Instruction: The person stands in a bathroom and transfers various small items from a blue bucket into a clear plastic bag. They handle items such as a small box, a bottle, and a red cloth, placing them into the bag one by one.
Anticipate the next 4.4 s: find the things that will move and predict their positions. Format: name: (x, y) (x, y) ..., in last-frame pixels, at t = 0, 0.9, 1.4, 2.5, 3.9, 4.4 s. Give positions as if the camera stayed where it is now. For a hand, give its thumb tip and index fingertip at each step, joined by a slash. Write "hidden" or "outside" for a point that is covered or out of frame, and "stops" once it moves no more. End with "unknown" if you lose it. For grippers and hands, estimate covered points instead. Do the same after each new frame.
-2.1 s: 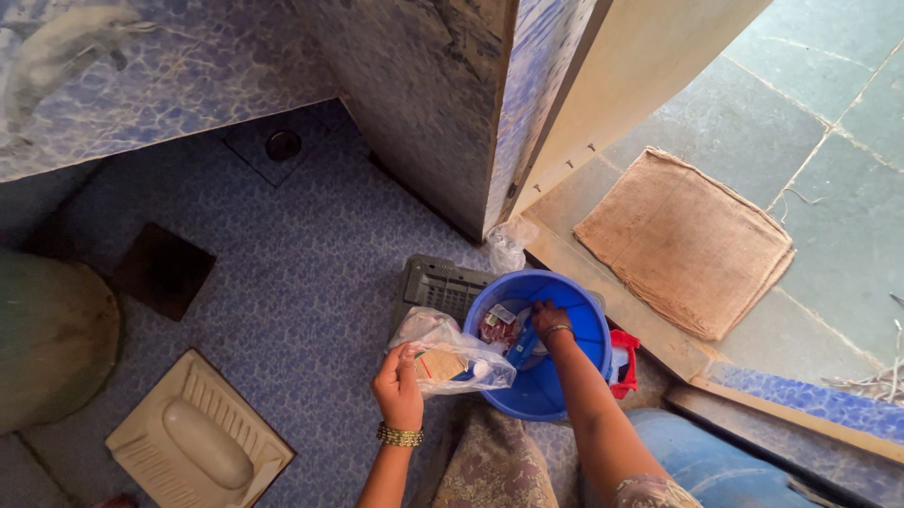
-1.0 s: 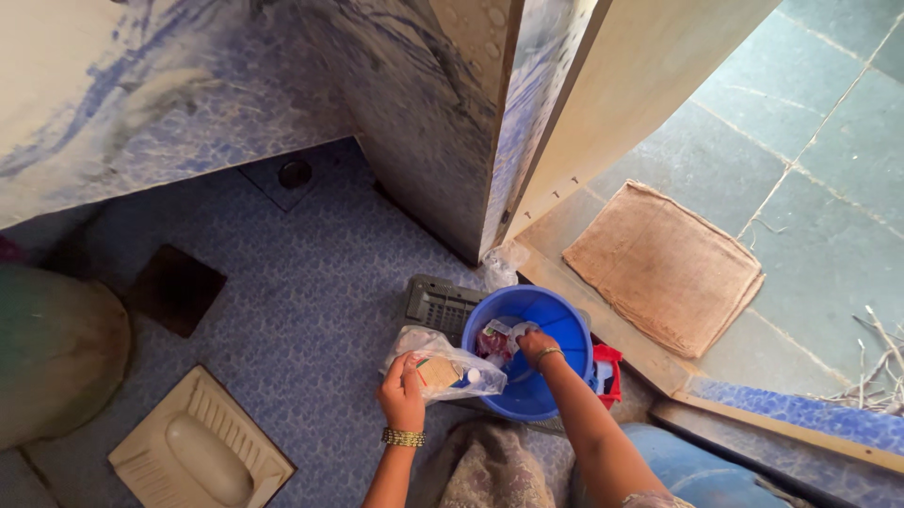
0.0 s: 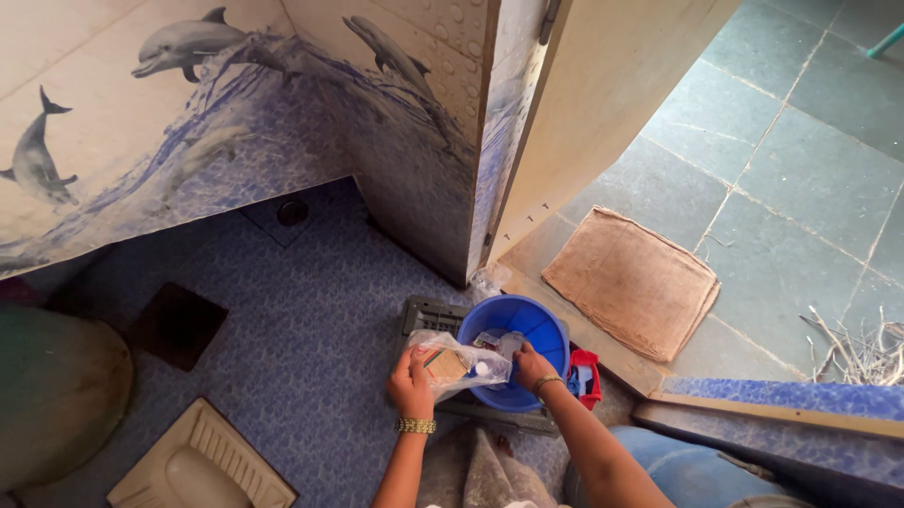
clear plastic bag of toiletries: (455, 365) (462, 377) (470, 383) (464, 370) stops
blue plastic bottle: hidden (527, 370) (525, 365) (527, 355) (481, 354) (480, 347)
left hand: (416, 353)/(417, 345) (424, 361)/(426, 356) (434, 360)/(437, 356) (425, 348)/(429, 346) (429, 330)/(434, 324) (439, 329)/(443, 323)
right hand: (516, 374)/(511, 356) (525, 375)/(524, 359) (528, 371)/(528, 356) (525, 357)/(535, 344) (511, 347)/(517, 331) (508, 351)/(513, 334)

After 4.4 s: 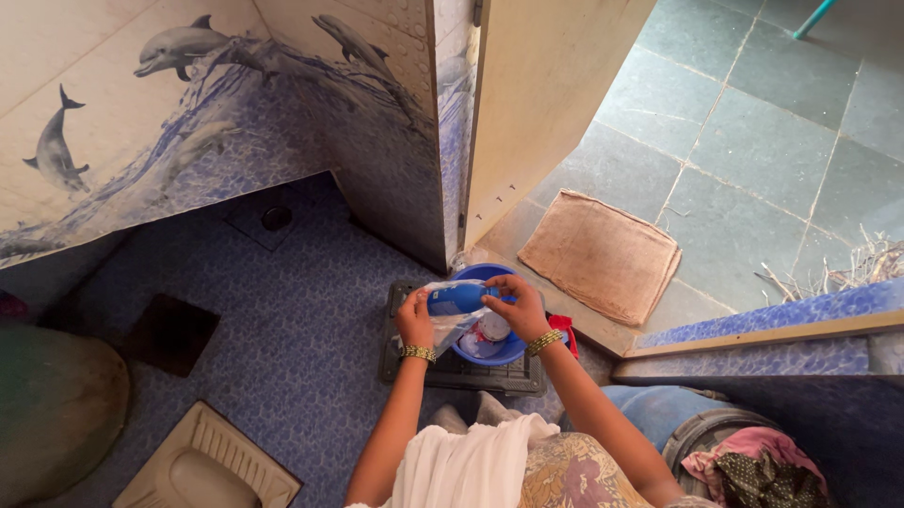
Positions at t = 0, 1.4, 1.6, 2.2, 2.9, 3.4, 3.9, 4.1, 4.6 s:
clear plastic bag of toiletries: (449, 327) (455, 323) (446, 315) (452, 315) (458, 317) (466, 323) (468, 322) (469, 331) (471, 336)
left hand: (422, 292)/(426, 288) (423, 288)/(427, 281) (419, 280)/(421, 275) (425, 276)/(428, 272) (438, 276)/(439, 274) (449, 280)/(452, 278) (450, 273)/(452, 270) (455, 276)/(457, 275) (464, 281)/(465, 281)
right hand: (484, 301)/(488, 286) (490, 287)/(504, 280) (491, 291)/(496, 274) (492, 284)/(497, 265) (492, 295)/(491, 275) (479, 302)/(493, 298) (483, 312)/(486, 296) stops

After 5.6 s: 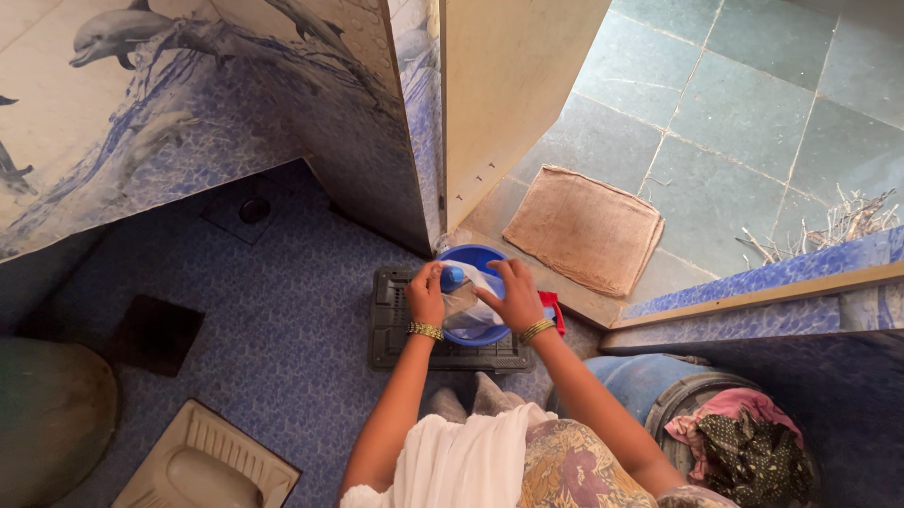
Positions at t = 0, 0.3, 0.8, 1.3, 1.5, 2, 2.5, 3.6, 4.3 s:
clear plastic bag of toiletries: (465, 301) (468, 296) (474, 278) (471, 281) (458, 283) (469, 274) (481, 280) stops
left hand: (438, 264)/(441, 263) (442, 264)/(445, 264) (460, 274)/(462, 268) (488, 323)/(475, 267) (488, 322)/(472, 269) (475, 305)/(482, 284) (475, 311)/(485, 295) (472, 313)/(481, 298) (470, 306)/(473, 294)
right hand: (476, 291)/(490, 264) (474, 323)/(483, 265) (482, 296)/(488, 284) (484, 291)/(489, 276) (480, 295)/(484, 279) (479, 313)/(486, 308) (526, 309)/(524, 304) (527, 340)/(524, 337) (517, 345)/(511, 335)

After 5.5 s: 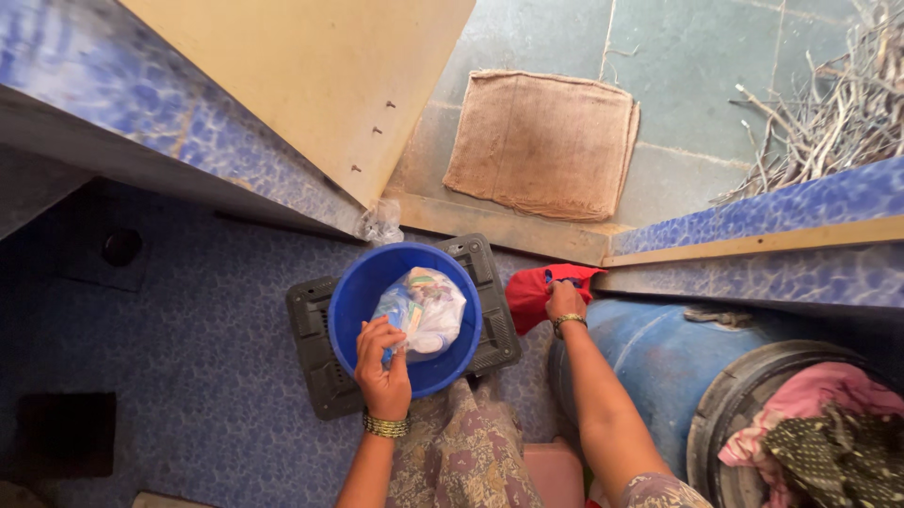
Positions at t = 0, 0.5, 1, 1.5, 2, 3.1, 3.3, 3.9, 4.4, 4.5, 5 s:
clear plastic bag of toiletries: (424, 310) (426, 327) (447, 380) (444, 382) (433, 392) (414, 400) (418, 400) (417, 415) (419, 410) (417, 412) (406, 407)
blue plastic bottle: (393, 316) (389, 343) (403, 339) (417, 334) (387, 335) hidden hidden hidden hidden hidden hidden
red cloth bag: (544, 294) (544, 287) (525, 273) (410, 297) (319, 328) (390, 393) (372, 383) (371, 397) (391, 367) (385, 366) (384, 359)
crumpled blue plastic bag: hidden hidden (537, 257) (420, 262) (406, 284) (427, 272) (431, 247) (408, 295) (412, 325) (408, 324) (402, 320)
left hand: (401, 343)/(401, 338) (402, 355)/(399, 352) (420, 360)/(418, 351) (437, 338)/(429, 279) (406, 329)/(394, 314) (381, 362)/(391, 354) (383, 363)/(388, 358) (389, 378)/(396, 378) (383, 381)/(391, 369) (381, 380)/(388, 371) (371, 383)/(377, 376)
right hand: (552, 293)/(547, 288) (558, 284)/(554, 281) (576, 257)/(570, 253) (465, 292)/(452, 289) (450, 306)/(442, 300) (455, 240)/(446, 231) (483, 213)/(473, 203) (417, 326)/(414, 320) (412, 297)/(409, 287) (421, 290)/(420, 265) (442, 274)/(453, 269)

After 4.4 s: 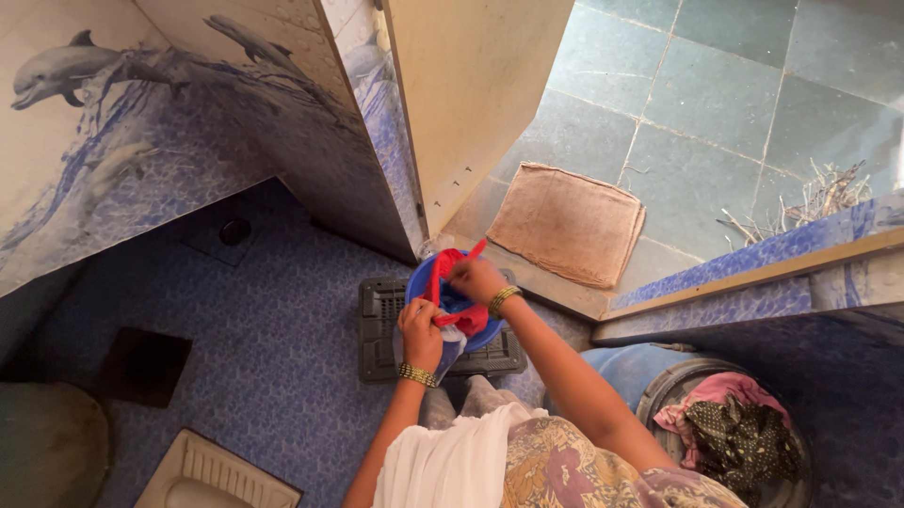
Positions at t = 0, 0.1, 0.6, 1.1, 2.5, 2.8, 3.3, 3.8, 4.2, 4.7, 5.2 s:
clear plastic bag of toiletries: (449, 349) (448, 348) (442, 343) (391, 347) (421, 357) (426, 365) (444, 369) (482, 307) (491, 259) (477, 264) (467, 275)
blue plastic bottle: hidden hidden hidden (365, 326) hidden hidden hidden (466, 275) (521, 204) (530, 224) (521, 230)
red cloth bag: (455, 292) (453, 288) (454, 285) (454, 281) (451, 283) (447, 263) (439, 265) (423, 274) (435, 299) (431, 321) (433, 327)
crumpled blue plastic bag: (453, 298) (452, 295) (448, 292) (436, 284) hidden hidden (458, 237) (419, 228) (441, 242) hidden hidden
left hand: (430, 323)/(438, 316) (429, 322)/(436, 316) (422, 322)/(428, 317) (369, 324)/(368, 301) (419, 269)/(418, 267) (415, 258)/(410, 263) (418, 263)/(416, 272) (398, 277)/(392, 280) (418, 297)/(407, 260) (434, 310)/(410, 271) (447, 312)/(427, 281)
right hand: (454, 284)/(452, 278) (462, 279)/(466, 263) (479, 273)/(486, 273) (495, 264)/(493, 264) (439, 308)/(439, 296) (416, 359)/(424, 293) (422, 331)/(430, 290) (483, 266)/(479, 269) (552, 207)/(542, 214) (543, 232)/(528, 223) (504, 250)/(507, 234)

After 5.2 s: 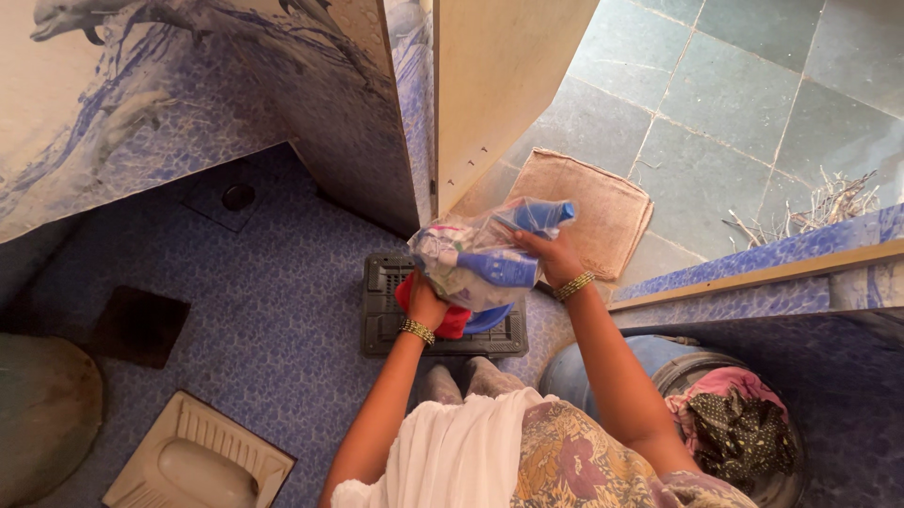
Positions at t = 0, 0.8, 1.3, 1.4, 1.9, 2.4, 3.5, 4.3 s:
clear plastic bag of toiletries: (480, 258) (529, 243) (505, 244) (508, 250) (504, 282) (473, 315) (470, 295) (473, 287)
blue plastic bottle: (538, 216) (567, 205) (554, 196) (544, 203) (508, 242) (446, 280) (468, 261) (476, 263)
red cloth bag: (439, 309) (445, 277) (425, 271) (425, 269) (406, 245) (409, 239) (397, 295) (417, 302)
crumpled blue plastic bag: hidden (460, 236) (445, 226) (442, 224) (426, 214) (442, 218) (413, 302) (430, 318)
left hand: (454, 295)/(436, 262) (443, 287)/(409, 243) (433, 280)/(412, 236) (429, 278)/(408, 235) (405, 263)/(375, 225) (413, 261)/(390, 224) (363, 259)/(362, 254) (392, 260)/(392, 252)
right hand: (520, 235)/(523, 219) (545, 223)/(566, 188) (530, 224)/(549, 180) (523, 231)/(538, 186) (502, 270)/(499, 222) (457, 306)/(428, 250) (468, 276)/(462, 239) (473, 276)/(468, 251)

